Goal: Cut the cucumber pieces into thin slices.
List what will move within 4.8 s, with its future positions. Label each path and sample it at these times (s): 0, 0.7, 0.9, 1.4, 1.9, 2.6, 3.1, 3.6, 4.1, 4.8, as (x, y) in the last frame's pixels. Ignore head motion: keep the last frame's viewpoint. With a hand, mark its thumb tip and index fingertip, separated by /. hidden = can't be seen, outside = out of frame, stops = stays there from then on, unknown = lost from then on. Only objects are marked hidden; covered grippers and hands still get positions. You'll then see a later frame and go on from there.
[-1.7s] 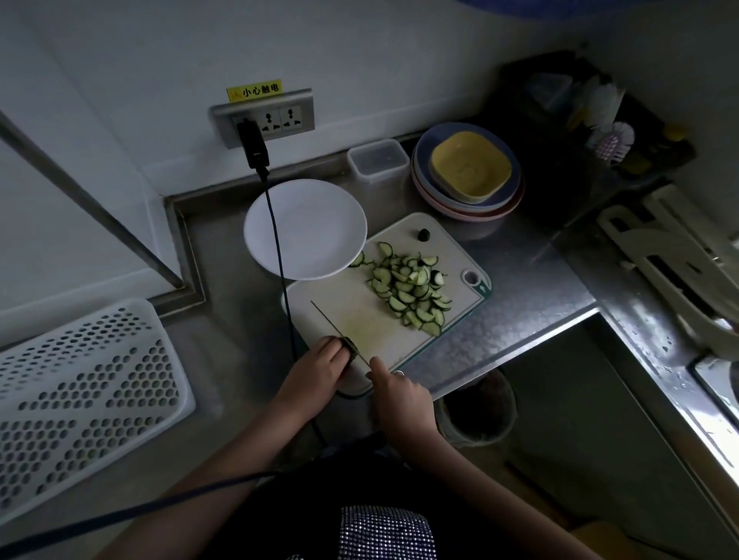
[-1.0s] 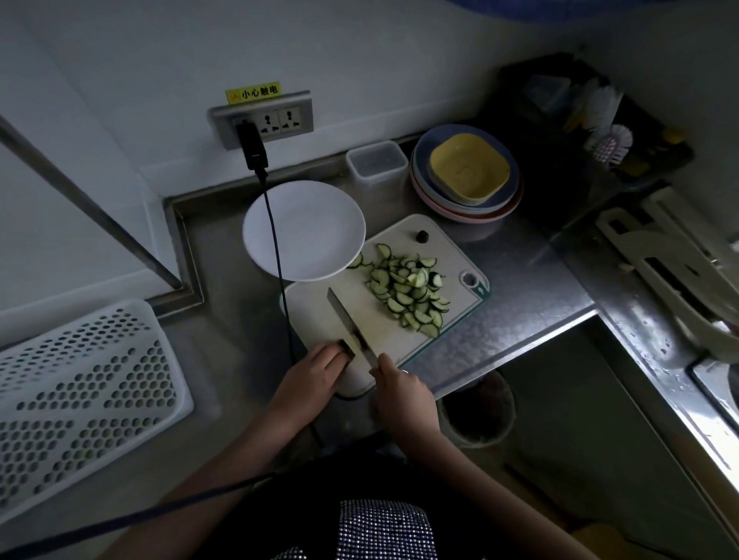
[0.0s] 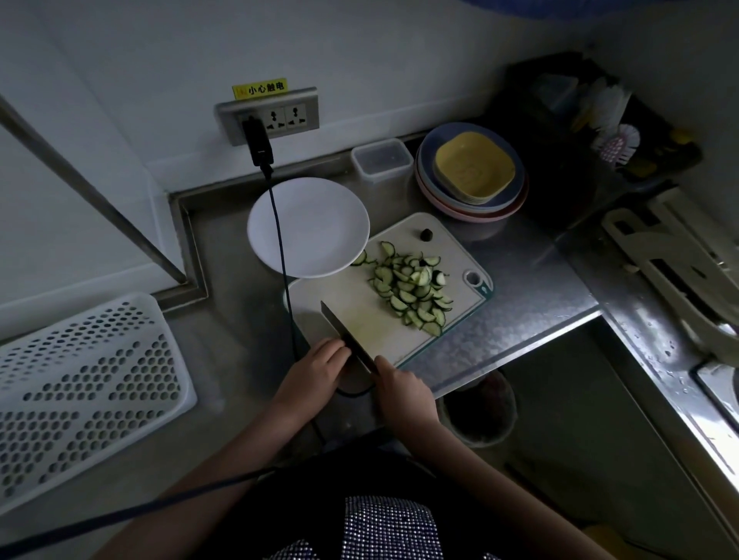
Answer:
kitchen knife with black handle: (357, 348) (358, 343) (358, 348) (375, 338) (358, 344) (356, 352) (367, 340) (369, 332) (371, 335) (368, 339)
cucumber piece: (349, 349) (350, 346) (347, 347) (346, 348) (350, 345) (346, 346) (348, 347) (360, 347) stops
left hand: (340, 367)/(345, 354) (345, 366)/(346, 357) (343, 365)/(345, 355) (343, 365)/(346, 357) (344, 363)/(341, 357) (337, 378)/(343, 355) (335, 366)/(343, 357) (356, 359)/(351, 346) (348, 372)/(357, 356) (341, 374)/(354, 355)
right hand: (377, 377)/(380, 372) (370, 371)/(381, 375) (371, 374)/(381, 378) (386, 365)/(394, 371) (371, 372)/(380, 378) (379, 377)/(382, 376) (382, 368)/(393, 378) (381, 362)/(393, 374) (382, 364)/(391, 373) (385, 372)/(388, 376)

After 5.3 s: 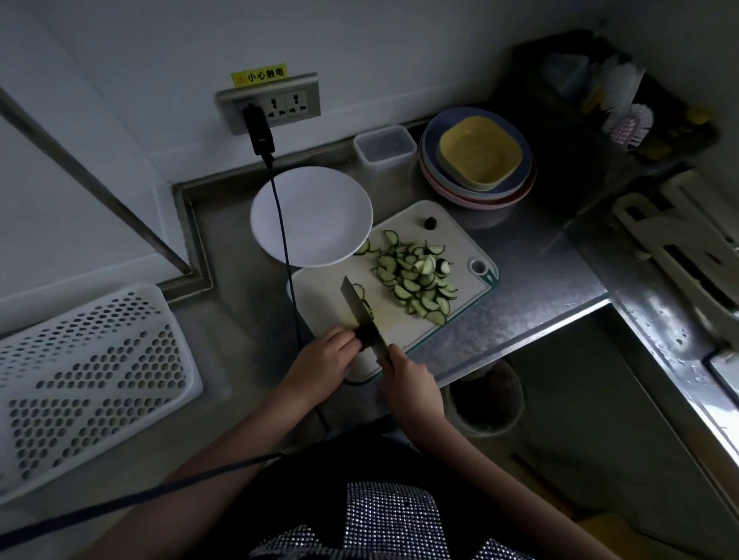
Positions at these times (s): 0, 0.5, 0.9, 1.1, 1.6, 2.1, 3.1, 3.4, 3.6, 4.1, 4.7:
kitchen knife with black handle: (369, 326) (369, 331) (363, 326) (363, 330) (369, 329) (360, 331) (368, 332) (391, 315) (396, 305) (417, 301) (444, 295)
cucumber piece: (364, 335) (362, 335) (358, 337) (359, 338) (356, 341) (356, 339) (362, 336) (383, 323) hidden hidden hidden
left hand: (350, 356)/(354, 348) (351, 353)/(355, 347) (348, 356)/(352, 350) (347, 357)/(350, 351) (348, 359)/(352, 348) (345, 361)/(349, 352) (352, 367)/(361, 348) (364, 355)/(373, 339) (379, 359)/(382, 340) (405, 311)/(410, 280) (412, 283)/(387, 252)
right hand: (379, 356)/(388, 365) (390, 363)/(392, 363) (376, 356)/(387, 362) (375, 360)/(384, 364) (384, 361)/(390, 363) (376, 362)/(385, 367) (382, 356)/(391, 363) (407, 340)/(415, 349) (412, 332)/(420, 343) (428, 305)/(435, 305) (504, 331)/(474, 309)

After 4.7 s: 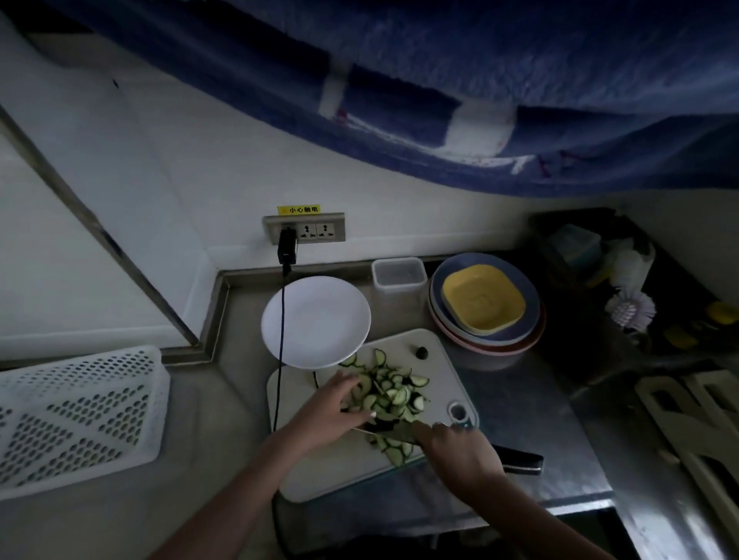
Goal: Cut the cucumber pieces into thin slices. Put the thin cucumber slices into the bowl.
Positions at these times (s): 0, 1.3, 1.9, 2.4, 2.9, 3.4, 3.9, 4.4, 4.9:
kitchen knife with black handle: (402, 433) (418, 435) (445, 378) (428, 377) (439, 379) (434, 389) (456, 395) (450, 423) (426, 409)
left hand: (372, 411)/(363, 372) (314, 408)/(311, 374) (339, 381)/(312, 357) (358, 387)/(341, 360) (366, 370)/(364, 360) (374, 392)/(357, 364) (410, 448)/(390, 384) (418, 449)/(397, 384) (427, 402)/(420, 377)
right hand: (456, 498)/(428, 460) (462, 486)/(453, 439) (461, 388)/(467, 400) (451, 393)/(442, 377) (459, 391)/(460, 395) (445, 410)/(450, 417) (459, 415)/(460, 423) (449, 431)/(447, 453) (431, 418)/(421, 437)

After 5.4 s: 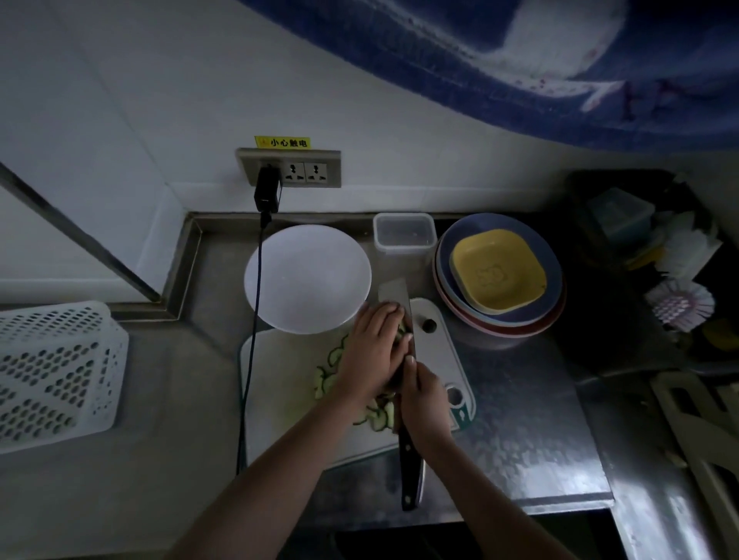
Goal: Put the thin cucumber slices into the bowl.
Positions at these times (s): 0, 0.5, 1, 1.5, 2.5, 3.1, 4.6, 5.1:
kitchen knife with black handle: (403, 358) (346, 297) (361, 298) (432, 367) (414, 392) (351, 312) (358, 292) (408, 356)
pile of thin cucumber slices: (381, 352) (322, 271) (356, 370) (356, 370) (384, 363) (328, 274) (297, 274) (297, 274)
left hand: (404, 329)/(398, 312) (331, 264)/(323, 267) (316, 280)/(308, 254) (384, 420)/(355, 357) (407, 361)/(393, 329) (342, 284)/(328, 255) (325, 310)/(325, 299) (364, 401)/(358, 353)
right hand: (408, 357)/(393, 380) (351, 289)/(340, 315) (373, 285)/(369, 311) (441, 362)/(442, 396) (422, 386)/(417, 417) (360, 295)/(352, 324) (367, 276)/(363, 304) (418, 355)/(412, 384)

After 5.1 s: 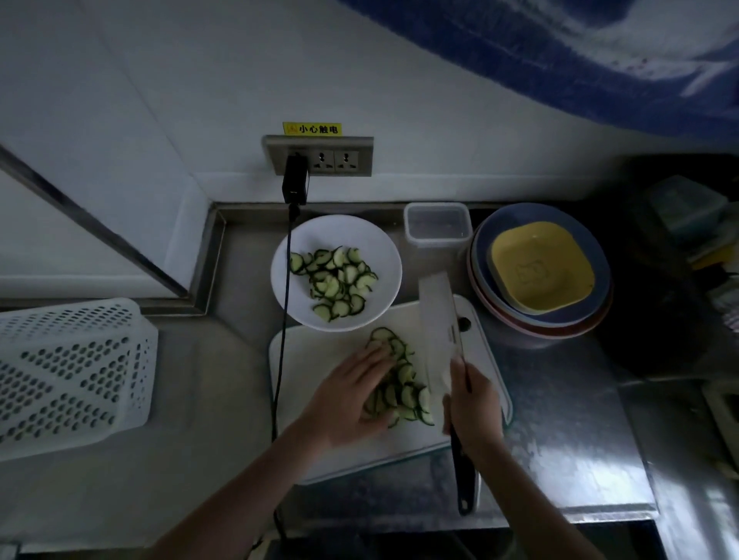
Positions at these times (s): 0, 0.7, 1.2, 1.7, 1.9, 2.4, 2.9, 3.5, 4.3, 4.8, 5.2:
kitchen knife with black handle: (443, 358) (435, 449) (396, 415) (411, 390) (398, 345) (373, 299) (385, 300) (410, 303) (439, 334) (444, 389) (422, 396)
left hand: (397, 404)/(390, 353) (405, 394)/(385, 335) (415, 382)/(412, 345) (424, 349)/(420, 309) (405, 305)/(394, 268) (342, 295)/(367, 264) (348, 293)/(366, 263) (344, 342)/(356, 309) (348, 344)/(346, 301) (383, 389)/(372, 353) (413, 362)/(401, 337)
right hand: (454, 357)/(448, 387) (442, 460)/(413, 477) (400, 419)/(377, 432) (420, 389)/(399, 408) (403, 344)/(386, 361) (379, 296)/(370, 320) (395, 294)/(383, 315) (418, 306)/(412, 336) (452, 333)/(441, 361) (456, 387)/(447, 414) (426, 413)/(412, 433)

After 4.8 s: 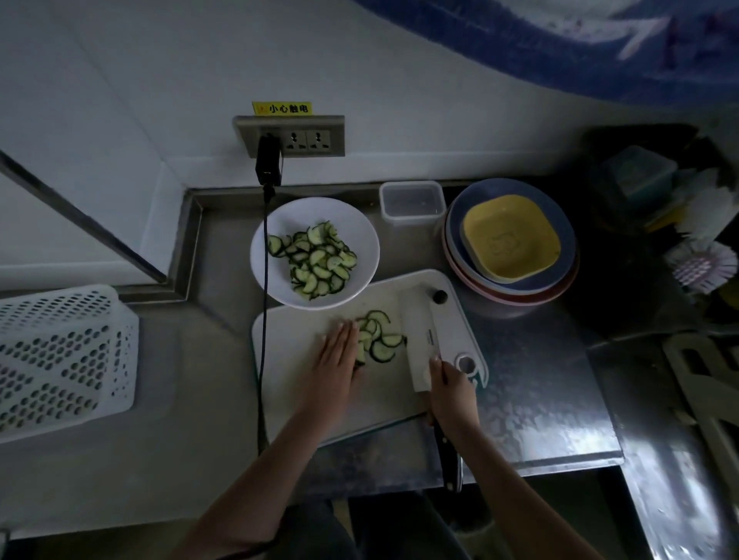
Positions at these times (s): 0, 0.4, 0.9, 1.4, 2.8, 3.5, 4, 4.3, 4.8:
kitchen knife with black handle: (423, 358) (402, 366) (393, 325) (350, 270) (377, 271) (408, 381) (387, 375) (377, 314) (342, 278)
left hand: (365, 362)/(354, 329) (392, 334)/(381, 312) (381, 281)/(379, 260) (322, 239)/(324, 212) (303, 272)/(319, 235) (370, 347)/(360, 325) (388, 353)/(378, 316) (373, 284)/(366, 250) (318, 241)/(324, 212)
right hand: (434, 355)/(426, 381) (406, 381)/(394, 401) (395, 325)/(384, 354) (359, 264)/(353, 292) (389, 267)/(386, 290) (416, 388)/(403, 409) (389, 384)/(367, 392) (377, 316)/(354, 340) (353, 276)/(337, 302)

